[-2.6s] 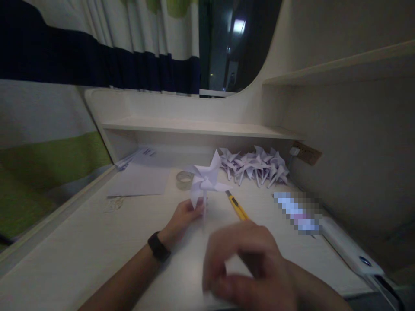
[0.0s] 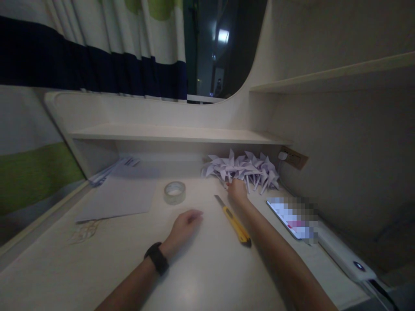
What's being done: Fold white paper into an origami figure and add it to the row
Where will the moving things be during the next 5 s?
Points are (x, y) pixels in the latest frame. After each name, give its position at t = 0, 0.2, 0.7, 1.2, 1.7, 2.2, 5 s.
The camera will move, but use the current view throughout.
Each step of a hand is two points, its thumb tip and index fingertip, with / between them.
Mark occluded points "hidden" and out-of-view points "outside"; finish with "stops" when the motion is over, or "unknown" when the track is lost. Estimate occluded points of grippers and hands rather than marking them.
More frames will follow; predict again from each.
left hand: (203, 218)/(203, 215) (203, 219)/(203, 216) (198, 214)/(198, 214) (162, 206)/(155, 197) (104, 191)/(92, 197) unknown
right hand: (229, 184)/(232, 186) (227, 187)/(228, 188) (229, 187)/(227, 193) (227, 189)/(226, 196) (190, 208)/(190, 212) (137, 210)/(144, 203) (137, 210)/(142, 202)

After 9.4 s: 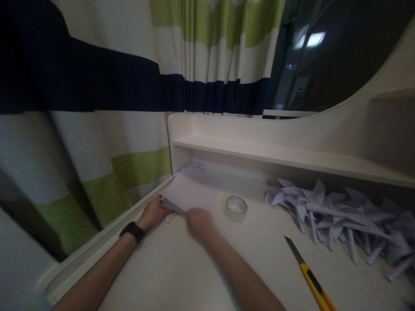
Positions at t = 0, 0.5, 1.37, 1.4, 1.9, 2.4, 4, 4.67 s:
white sheet of paper: (191, 192) (187, 194) (176, 210) (175, 210) (188, 207) (269, 250) outside (269, 288)
right hand: (191, 219)/(189, 218) (186, 221)/(183, 218) (171, 245)/(171, 243) (173, 242)/(173, 240) (212, 215)/(208, 211) (304, 266)/(292, 261) outside outside

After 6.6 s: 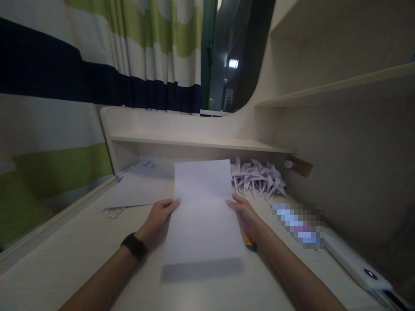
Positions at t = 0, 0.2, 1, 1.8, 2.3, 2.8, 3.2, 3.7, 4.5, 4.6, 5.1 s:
white sheet of paper: (203, 208) (204, 210) (193, 204) (195, 219) (203, 207) (204, 208) (201, 216) (203, 218) (195, 209) (196, 208) (196, 223)
left hand: (183, 202)/(180, 210) (183, 202)/(181, 210) (189, 195)/(192, 190) (181, 197)/(181, 198) (171, 195)/(168, 202) (186, 205)/(186, 211) (186, 208)/(188, 207) unknown
right hand: (227, 204)/(223, 197) (225, 203)/(221, 198) (213, 214)/(214, 194) (220, 205)/(221, 205) (222, 207)/(219, 202) (223, 206)/(221, 203) (223, 212)/(219, 207) (228, 208)/(226, 202) (216, 226)/(216, 196) (212, 226)/(212, 200) (217, 213)/(212, 200)

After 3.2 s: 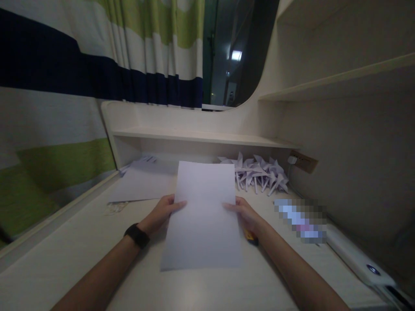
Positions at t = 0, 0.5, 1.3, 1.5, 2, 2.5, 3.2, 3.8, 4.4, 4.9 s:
white sheet of paper: (204, 211) (205, 213) (197, 203) (198, 203) (198, 218) (212, 236) (215, 244) (214, 245) (214, 247) (211, 249)
right hand: (225, 207)/(221, 202) (230, 204)/(228, 197) (218, 220)/(218, 191) (214, 220)/(214, 195) (219, 208)/(214, 196) (213, 214)/(215, 202) (217, 207)/(217, 202) (217, 205)/(216, 206) stops

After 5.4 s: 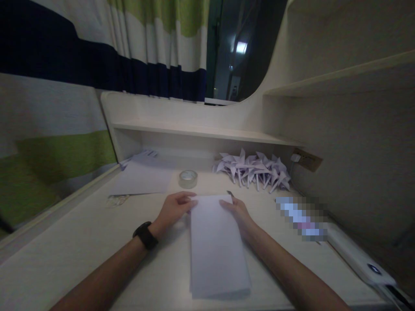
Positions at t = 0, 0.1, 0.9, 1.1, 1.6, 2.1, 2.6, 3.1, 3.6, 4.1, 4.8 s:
white sheet of paper: (217, 241) (217, 240) (212, 185) (211, 187) (212, 187) (215, 187) (216, 187) (214, 187) (215, 188) (215, 190) (213, 194)
left hand: (197, 202)/(196, 197) (197, 201)/(197, 197) (196, 159)/(198, 156) (196, 162)/(198, 160) (195, 161)/(196, 157) (195, 153)/(195, 148) (197, 155)/(196, 147) (197, 155)/(196, 148) (198, 155)/(197, 150) (197, 155)/(196, 152) (194, 154)/(194, 150)
right hand: (220, 202)/(219, 202) (220, 202)/(220, 202) (225, 164)/(227, 163) (221, 170)/(221, 168) (220, 167)/(221, 166) (228, 159)/(227, 159) (229, 158)/(228, 158) (229, 158)/(227, 157) (228, 157)/(228, 158) (229, 159)/(227, 158) (237, 150)/(237, 159)

